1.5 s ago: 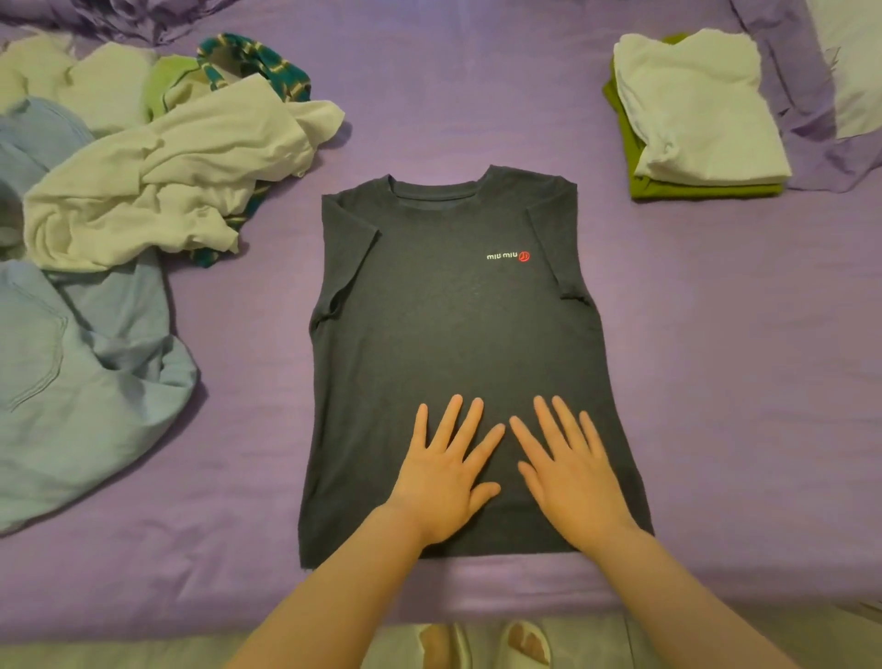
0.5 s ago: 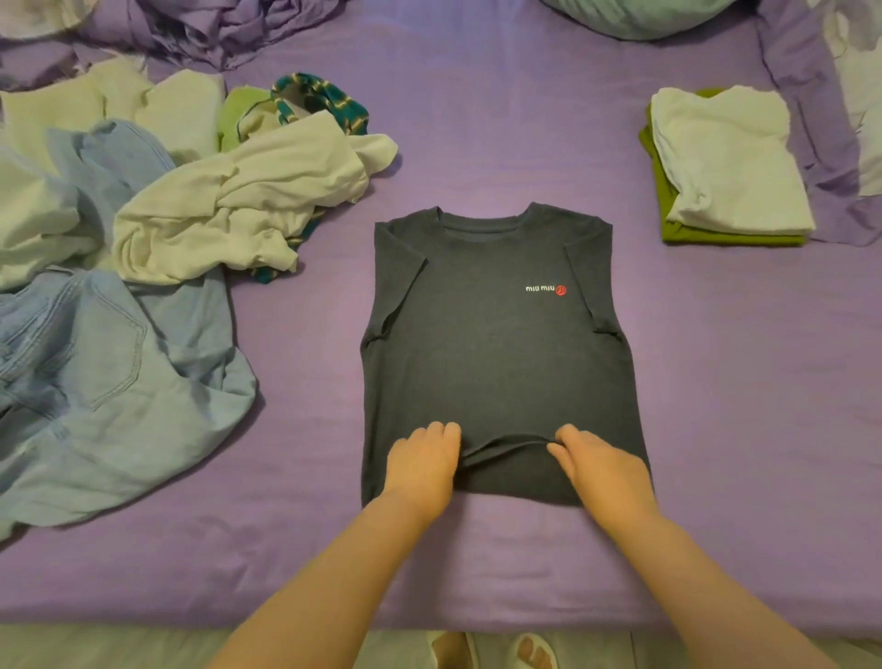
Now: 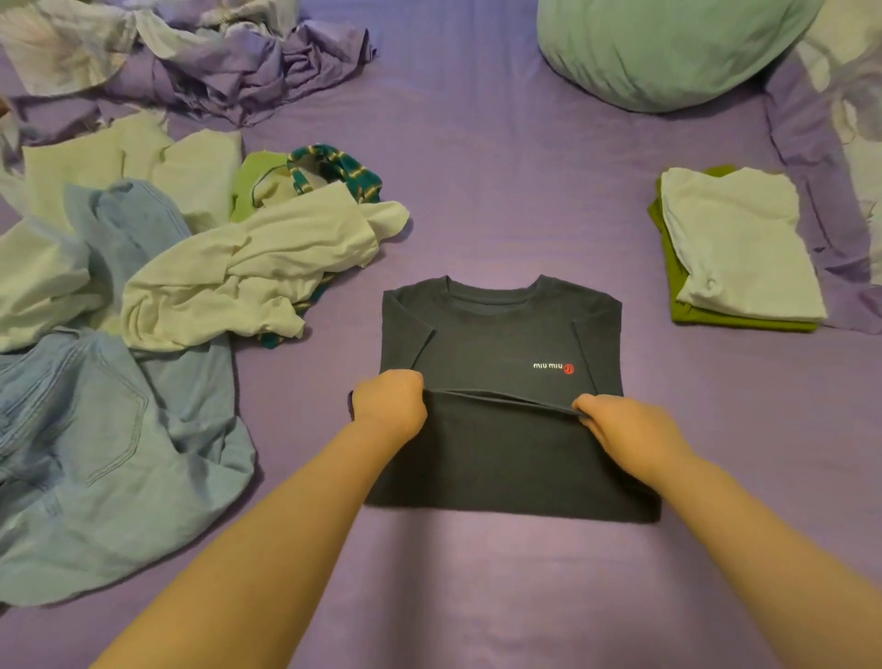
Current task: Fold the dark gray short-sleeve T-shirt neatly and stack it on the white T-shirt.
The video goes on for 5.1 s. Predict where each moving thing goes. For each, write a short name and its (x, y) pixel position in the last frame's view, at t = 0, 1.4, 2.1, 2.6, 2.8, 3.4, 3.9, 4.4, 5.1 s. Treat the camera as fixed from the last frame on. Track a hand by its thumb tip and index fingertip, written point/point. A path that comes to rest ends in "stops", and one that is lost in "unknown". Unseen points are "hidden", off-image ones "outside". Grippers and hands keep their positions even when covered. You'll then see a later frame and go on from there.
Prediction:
dark gray T-shirt: (503, 407) (511, 368) (499, 360) (503, 354) (486, 347) (462, 359) (445, 368) (452, 370) (507, 309)
left hand: (403, 395)/(412, 392) (498, 338)/(470, 299) (621, 424)/(618, 386) (626, 413)/(623, 414) (559, 392)/(565, 372) (489, 377)/(470, 380) (392, 387)/(378, 394) (416, 344)/(387, 346) (464, 252)/(466, 249)
right hand: (575, 407)/(581, 410) (540, 331)/(543, 305) (592, 340)/(589, 298) (601, 310)/(629, 287) (564, 295)/(598, 251) (494, 325)/(457, 306) (401, 305)/(380, 283) (478, 338)/(517, 314) (555, 256)/(556, 243)

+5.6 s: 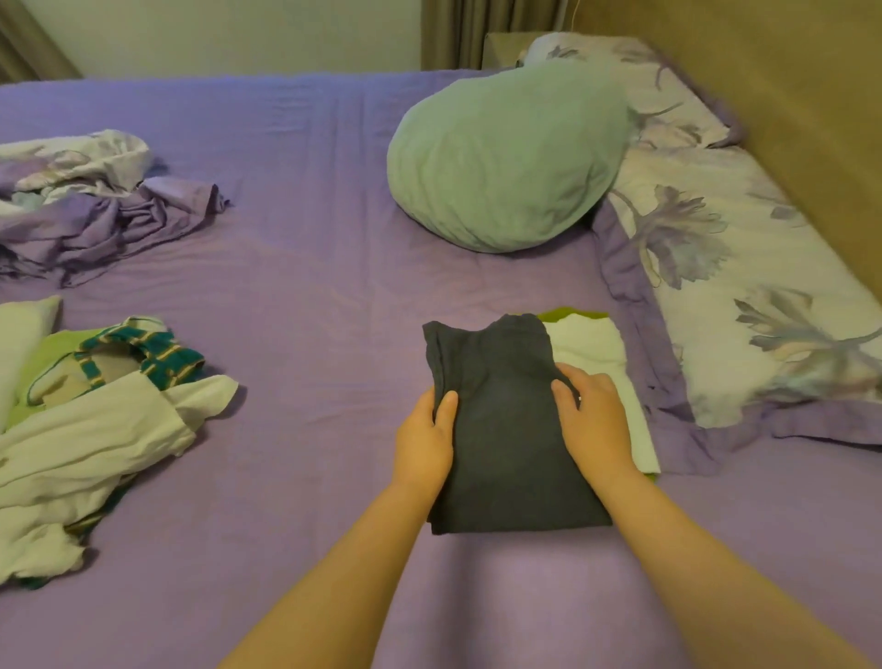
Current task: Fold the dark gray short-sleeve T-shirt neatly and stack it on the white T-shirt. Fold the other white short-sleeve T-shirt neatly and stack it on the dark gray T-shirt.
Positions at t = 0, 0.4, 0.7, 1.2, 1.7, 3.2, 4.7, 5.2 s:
dark gray T-shirt: (507, 425) (579, 392) (567, 401) (567, 380) stops
white short-sleeve T-shirt: (83, 462) (83, 462) (83, 462) (83, 462) (83, 462) (70, 445) (257, 654) (224, 470)
left hand: (449, 388)/(450, 377) (543, 353)/(524, 340) (551, 394)/(520, 355) (432, 457)/(423, 452) (147, 562)/(145, 570) outside unknown
right hand: (559, 378)/(554, 359) (639, 349)/(633, 331) (614, 401)/(615, 373) (495, 425)/(489, 406) (240, 515)/(252, 486) outside unknown

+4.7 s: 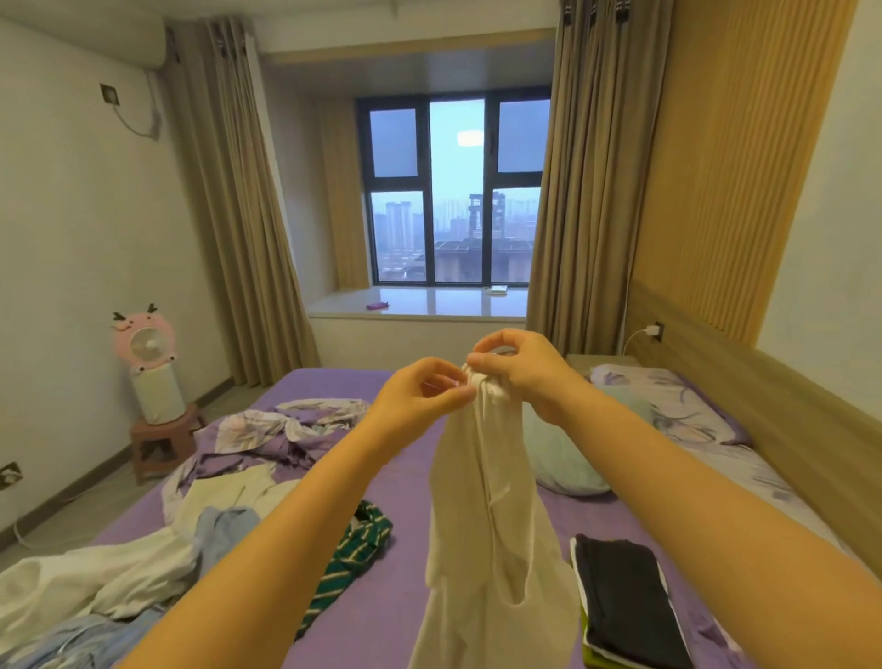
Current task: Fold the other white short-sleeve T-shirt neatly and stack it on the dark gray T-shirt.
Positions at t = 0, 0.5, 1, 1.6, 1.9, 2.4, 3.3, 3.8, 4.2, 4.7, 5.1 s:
white short-sleeve T-shirt: (493, 531) (489, 497) (447, 504) (438, 508) (434, 501) (454, 510) (453, 522) (445, 567) (399, 561) (363, 614) outside
left hand: (471, 386)/(464, 375) (423, 367)/(432, 362) (445, 330)/(426, 349) (433, 356)/(423, 363) (434, 330)/(432, 336) (392, 334)/(386, 334) (421, 347)/(417, 350) (436, 402)/(432, 401) (398, 391)/(399, 389) (276, 463)/(282, 415) (251, 492)/(244, 503)
right hand: (464, 358)/(470, 352) (528, 342)/(526, 338) (463, 366)/(463, 342) (429, 348)/(430, 357) (468, 452)/(474, 457) (519, 419)/(537, 424) (509, 381)/(500, 392) (469, 418)/(466, 419) (470, 408)/(454, 416) (437, 447)/(447, 464) (476, 526)/(470, 545)

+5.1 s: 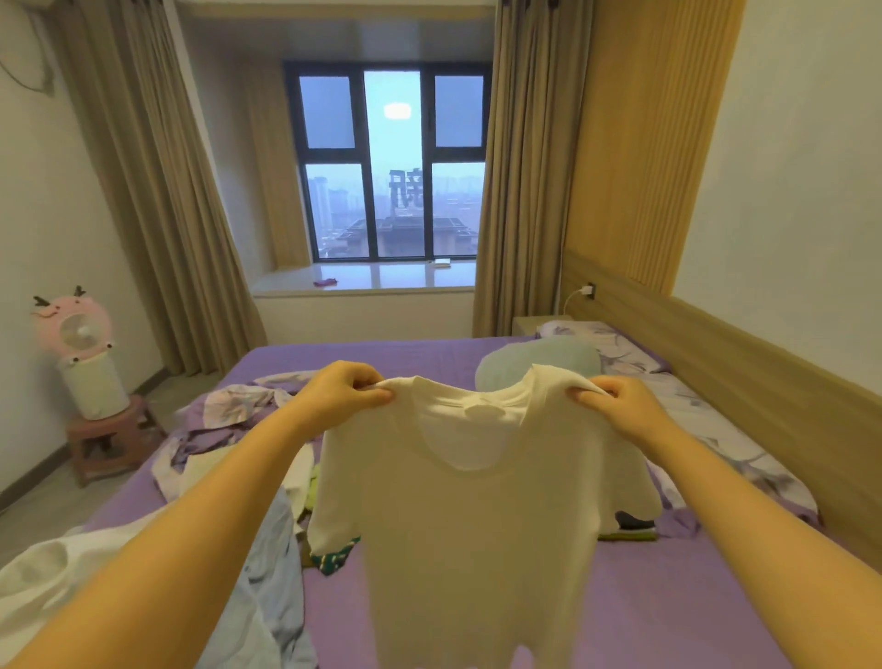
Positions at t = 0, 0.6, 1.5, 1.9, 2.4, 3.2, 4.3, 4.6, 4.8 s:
white short-sleeve T-shirt: (480, 531) (494, 612) (475, 587) (478, 597) (491, 600) (470, 600) (461, 595) (454, 591) (455, 591)
left hand: (394, 389)/(386, 399) (430, 537)/(428, 552) (419, 508)/(418, 508) (449, 519)/(448, 509) (490, 504)/(492, 506) (555, 568)/(535, 527) (401, 548)/(388, 551) (384, 532)/(378, 535) (378, 547)/(378, 536)
right hand: (570, 386)/(565, 400) (550, 540)/(563, 557) (505, 504)/(507, 502) (516, 530)/(520, 534) (536, 534)/(536, 526) (552, 549)/(545, 529) (418, 522)/(413, 520) (421, 514)/(416, 513) (415, 522)/(409, 510)

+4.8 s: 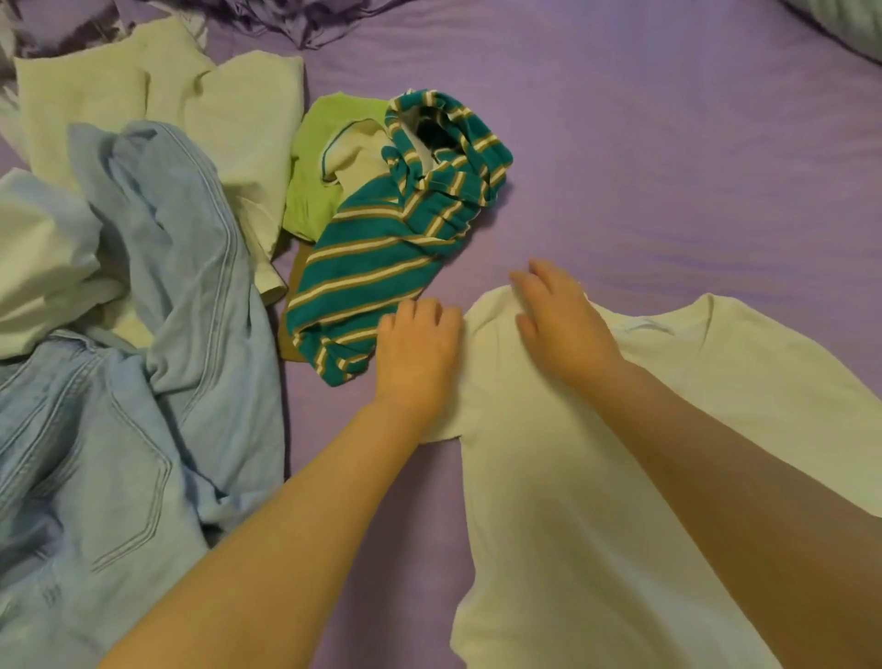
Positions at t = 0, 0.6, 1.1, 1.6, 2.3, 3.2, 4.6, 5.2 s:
white short-sleeve T-shirt: (599, 490) (645, 525) (645, 525) (656, 538) (661, 584) (621, 555) (607, 546) (603, 547)
left hand: (439, 353)/(442, 333) (543, 464)/(538, 391) (484, 602)/(482, 536) outside outside outside outside outside
right hand: (530, 313)/(516, 279) (584, 526)/(592, 466) (553, 648)/(549, 578) outside outside outside outside outside

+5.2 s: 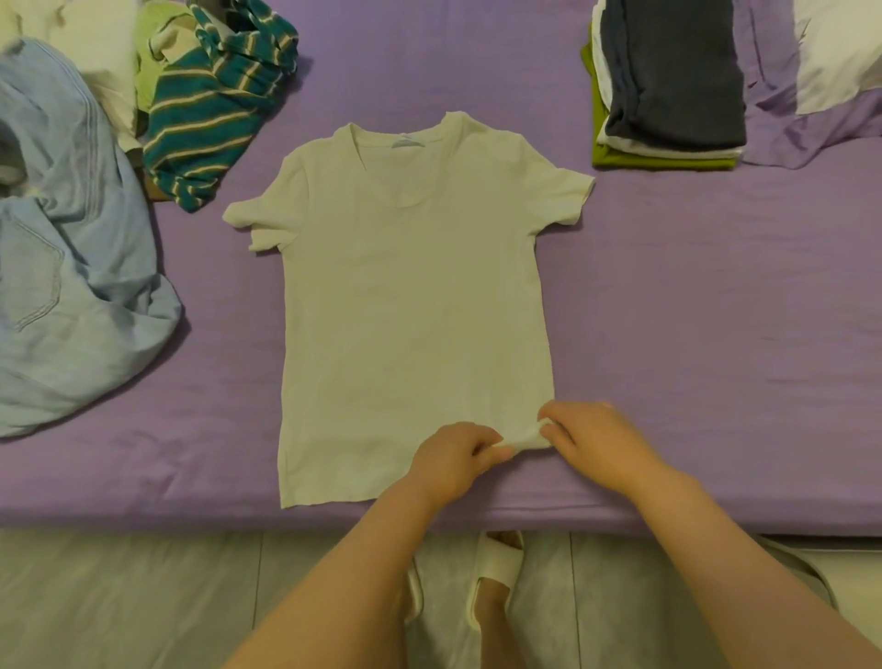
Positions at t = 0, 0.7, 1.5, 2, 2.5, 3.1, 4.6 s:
white short-sleeve T-shirt: (411, 303) (416, 318) (416, 318) (431, 306) (409, 285) (405, 291) (409, 259)
left hand: (508, 445)/(491, 466) (493, 438)/(503, 382) (463, 203)/(477, 169) (503, 132)/(510, 129) (521, 184)/(510, 157) (489, 152)/(474, 152) (257, 206)/(243, 211)
right hand: (545, 418)/(545, 422) (557, 358)/(564, 330) (534, 206)/(553, 191) (549, 208)/(569, 206) (567, 187)/(569, 193) (479, 259)/(491, 193) (289, 216)/(296, 179)

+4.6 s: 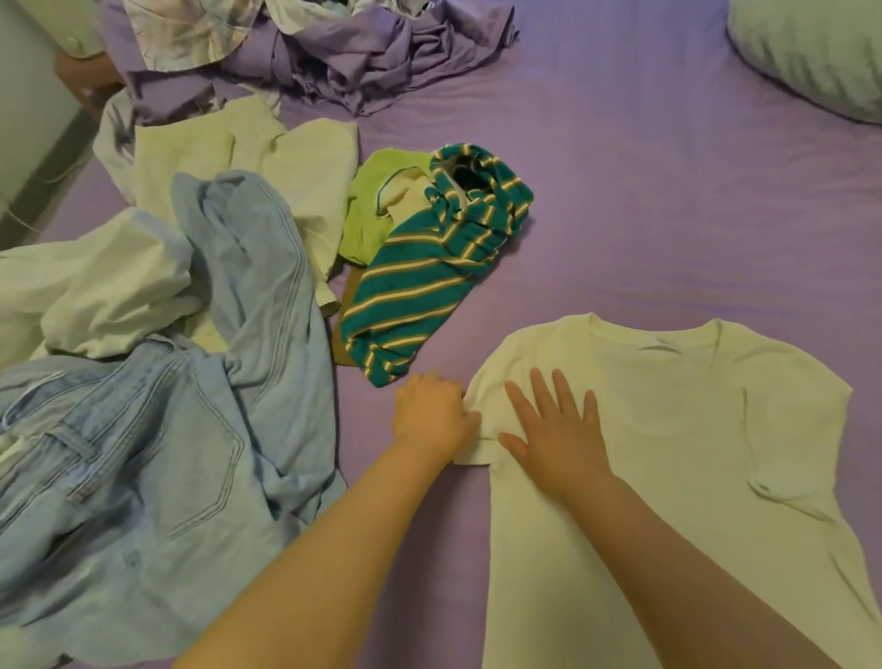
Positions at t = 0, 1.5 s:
white short-sleeve T-shirt: (661, 517) (676, 596)
left hand: (466, 405)/(450, 409) outside
right hand: (503, 422)/(512, 371) outside

